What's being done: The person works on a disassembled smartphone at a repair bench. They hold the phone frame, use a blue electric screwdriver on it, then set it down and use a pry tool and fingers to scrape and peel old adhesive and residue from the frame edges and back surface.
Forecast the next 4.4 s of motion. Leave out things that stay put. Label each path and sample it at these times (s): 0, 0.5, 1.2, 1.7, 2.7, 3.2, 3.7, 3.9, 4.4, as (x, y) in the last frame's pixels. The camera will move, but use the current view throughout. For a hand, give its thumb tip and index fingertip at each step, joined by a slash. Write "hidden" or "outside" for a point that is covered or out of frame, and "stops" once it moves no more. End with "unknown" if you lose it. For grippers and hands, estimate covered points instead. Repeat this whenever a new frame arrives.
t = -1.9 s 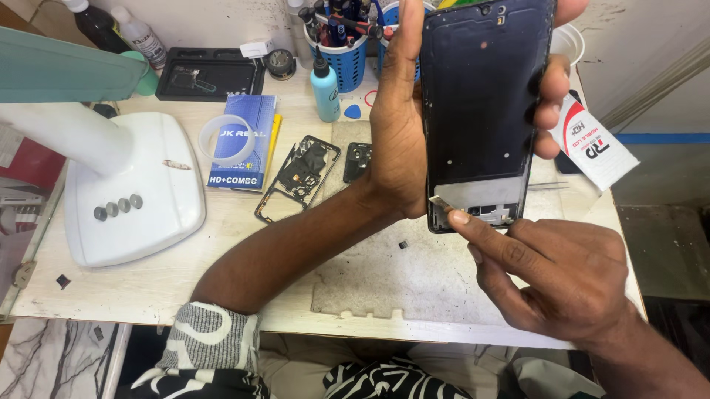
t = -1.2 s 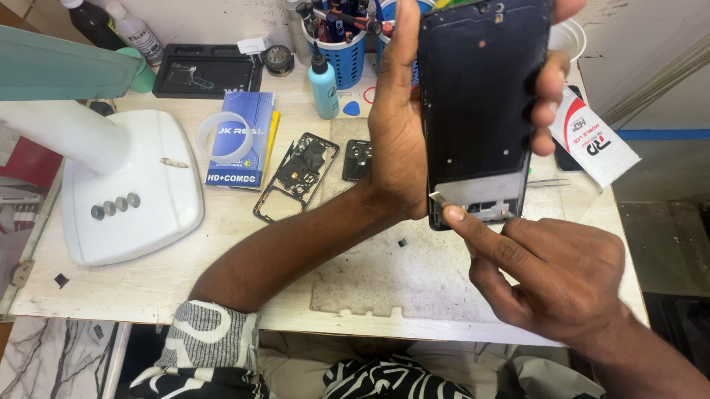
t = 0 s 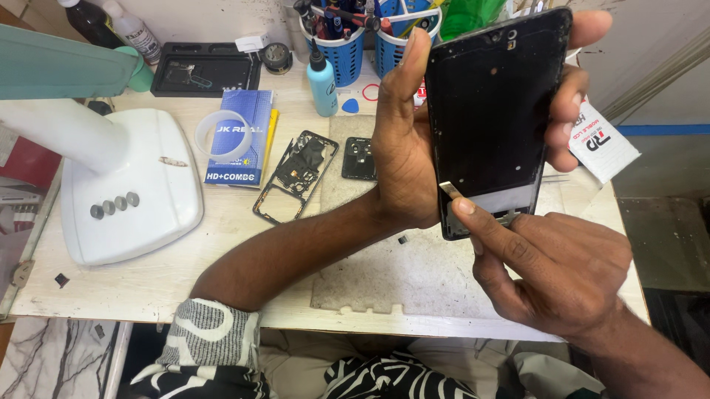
black smartphone frame: (495, 126) (494, 126) (479, 124) (499, 139) (478, 134) (485, 156) (449, 119) (372, 82) (407, 91)
green-handled metal pry tool: (451, 193) (451, 193) (443, 195) (449, 182) (538, 270) (535, 259) (575, 247) (456, 199) (458, 214)
blue electric screwdriver: hidden hidden hidden hidden hidden (518, 127) (518, 127) (518, 127) (481, 111)
left hand: (403, 36)/(570, 50) (405, 35)/(576, 43) (392, 49)/(560, 49) (420, 58)/(560, 81) (422, 62)/(528, 62) (460, 109)/(504, 81) (421, 62)/(463, 44) outside/(363, 26) outside/(468, 2)
right hand: (491, 232)/(466, 197) (490, 231)/(466, 198) (482, 237)/(458, 197) (479, 227)/(461, 193) (492, 240)/(512, 210) (472, 230)/(495, 207) (503, 200)/(516, 204) (455, 215)/(455, 204) (470, 130)/(483, 101)

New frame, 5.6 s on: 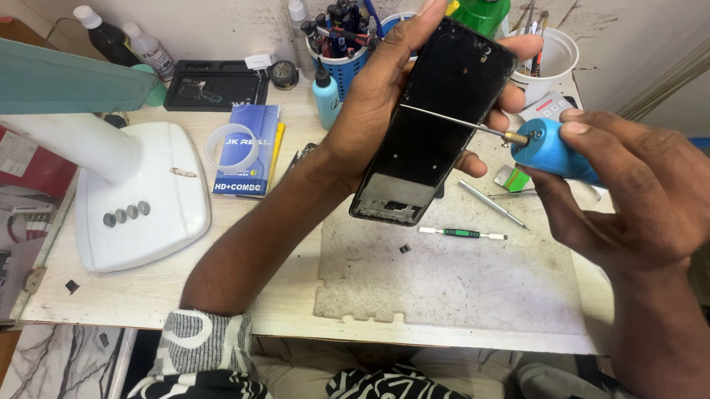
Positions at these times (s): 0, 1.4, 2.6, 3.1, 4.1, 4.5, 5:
black smartphone frame: (432, 124) (438, 130) (443, 138) (442, 141) (447, 145) stops
blue electric screwdriver: (560, 152) (565, 145) (578, 143) (581, 141) (566, 163) (560, 169) (559, 172)
left hand: (414, 10)/(519, 51) (416, 29)/(493, 15) (431, 36)/(509, 37) (432, 40)/(509, 41) (431, 49)/(500, 30) (437, 52)/(498, 29) (439, 53)/(498, 32)
right hand: (531, 166)/(571, 128) (536, 163)/(579, 123) (549, 161)/(595, 122) (555, 156)/(600, 119) (549, 173)/(594, 141) (544, 184)/(582, 149) (545, 184)/(582, 152)

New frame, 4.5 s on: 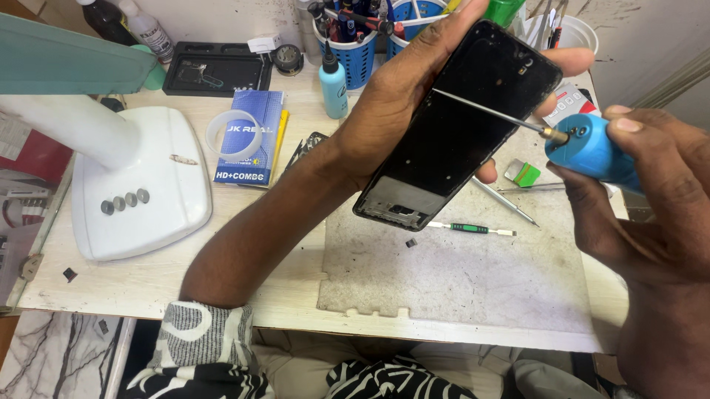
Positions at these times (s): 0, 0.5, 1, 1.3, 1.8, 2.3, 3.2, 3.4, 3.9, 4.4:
blue electric screwdriver: (593, 150) (594, 152) (593, 152) (587, 153) (572, 148) stops
left hand: (448, 13)/outside (450, 15)/outside (445, 21)/outside (435, 23)/outside (424, 22)/(510, 18) (426, 17)/(511, 8) (427, 18)/(516, 21) (426, 22)/(515, 22) (425, 20)/(517, 32) (429, 15)/(524, 27)
right hand: (562, 172)/(611, 131) (562, 173)/(611, 135) (560, 175)/(608, 135) (554, 171)/(597, 130) (540, 168)/(583, 125) (541, 170)/(586, 129) (545, 170)/(587, 128) (544, 172)/(587, 128) (546, 172)/(594, 127) (548, 177)/(589, 132)

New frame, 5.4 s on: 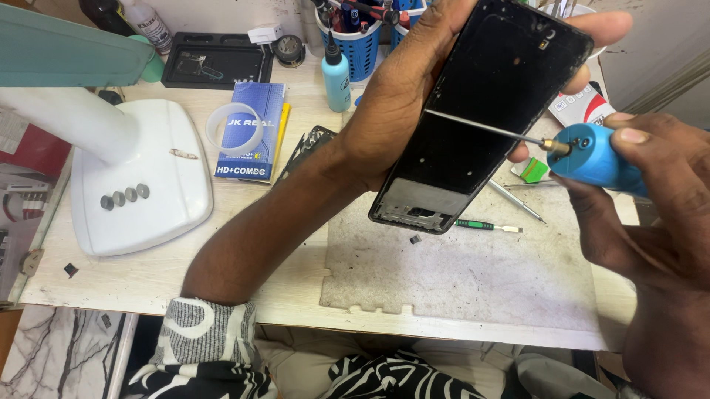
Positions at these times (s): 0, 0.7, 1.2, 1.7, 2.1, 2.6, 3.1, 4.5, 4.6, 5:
black smartphone frame: (478, 117) (481, 114) (483, 112) (482, 113) (483, 116) (474, 107) (460, 92) (307, 48) (370, 62) (527, 60)
blue electric screwdriver: (597, 158) (600, 156) (599, 155) (601, 152) (615, 144) (593, 157) (565, 174) (567, 155) (519, 174) (593, 131)
left hand: outside/(555, 31) outside/(551, 26) outside/(560, 39) outside/(566, 39) outside/(558, 48) outside/(546, 19) outside (135, 129)/outside (215, 125)/outside (451, 18)/outside
right hand: (564, 187)/(615, 145) (562, 185)/(615, 140) (563, 180)/(617, 136) (563, 179)/(612, 132) (577, 170)/(639, 121) (558, 181)/(607, 132) (542, 200)/(573, 156) (537, 173)/(571, 112) (519, 181)/(500, 124) (557, 106)/(560, 113)

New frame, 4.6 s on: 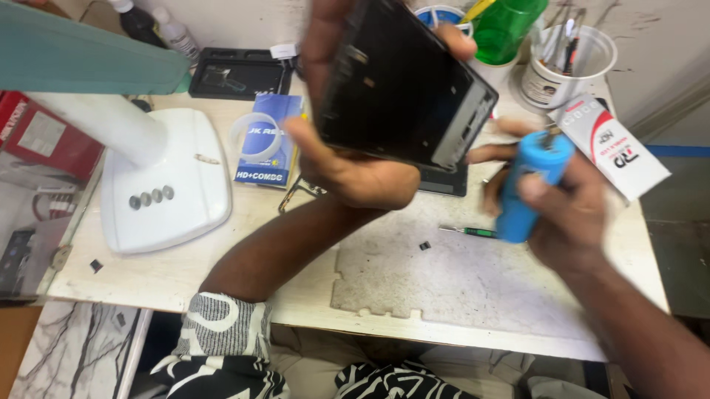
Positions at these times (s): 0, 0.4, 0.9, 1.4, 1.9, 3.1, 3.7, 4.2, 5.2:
black smartphone frame: (405, 89) (538, 85) outside outside outside outside (458, 1) (469, 2) (466, 10)
blue electric screwdriver: (530, 186) (600, 148) (568, 136) (587, 133) (607, 130) (565, 169) (575, 161) (551, 174) (535, 188)
left hand: (275, 139)/outside (473, 53)/(532, 11) outside outside/(441, 8) (411, 13)/outside (429, 22)/outside (418, 31)/(425, 11) (428, 37)/(437, 17) (443, 35)/outside
right hand: (530, 192)/(512, 141) (566, 125)/(569, 131) (535, 138)/(610, 100) (552, 134)/(617, 107) (571, 136)/(631, 115) (527, 167)/(581, 134) (535, 167)/(594, 130) (520, 179)/(568, 145) (499, 192)/(547, 155)

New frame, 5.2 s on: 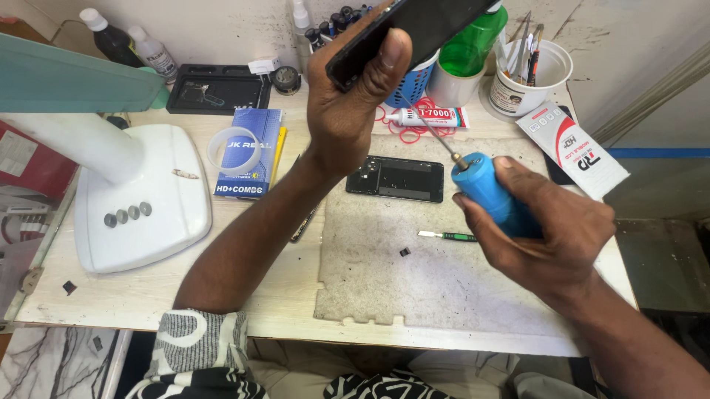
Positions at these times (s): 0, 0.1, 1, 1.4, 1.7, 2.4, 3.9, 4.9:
black smartphone frame: (416, 30) (419, 31) (417, 34) (415, 37) (416, 38) (415, 38) (411, 38) (345, 38)
blue electric screwdriver: (491, 195) (483, 201) (490, 202) (488, 203) (478, 210) (483, 207) (504, 192) (512, 154)
left hand: (395, 54)/(402, 13) (397, 55)/(407, 15) (398, 62)/(401, 16) (396, 66)/(398, 18) (398, 66)/(401, 20) (396, 68)/(394, 16) (392, 71)/(392, 20) (346, 26)/(353, 0)
right hand: (460, 200)/(499, 164) (456, 208)/(492, 171) (462, 211)/(498, 169) (459, 210)/(496, 168) (453, 215)/(491, 176) (452, 213)/(492, 174) (478, 199)/(517, 160) (487, 164)/(505, 118)

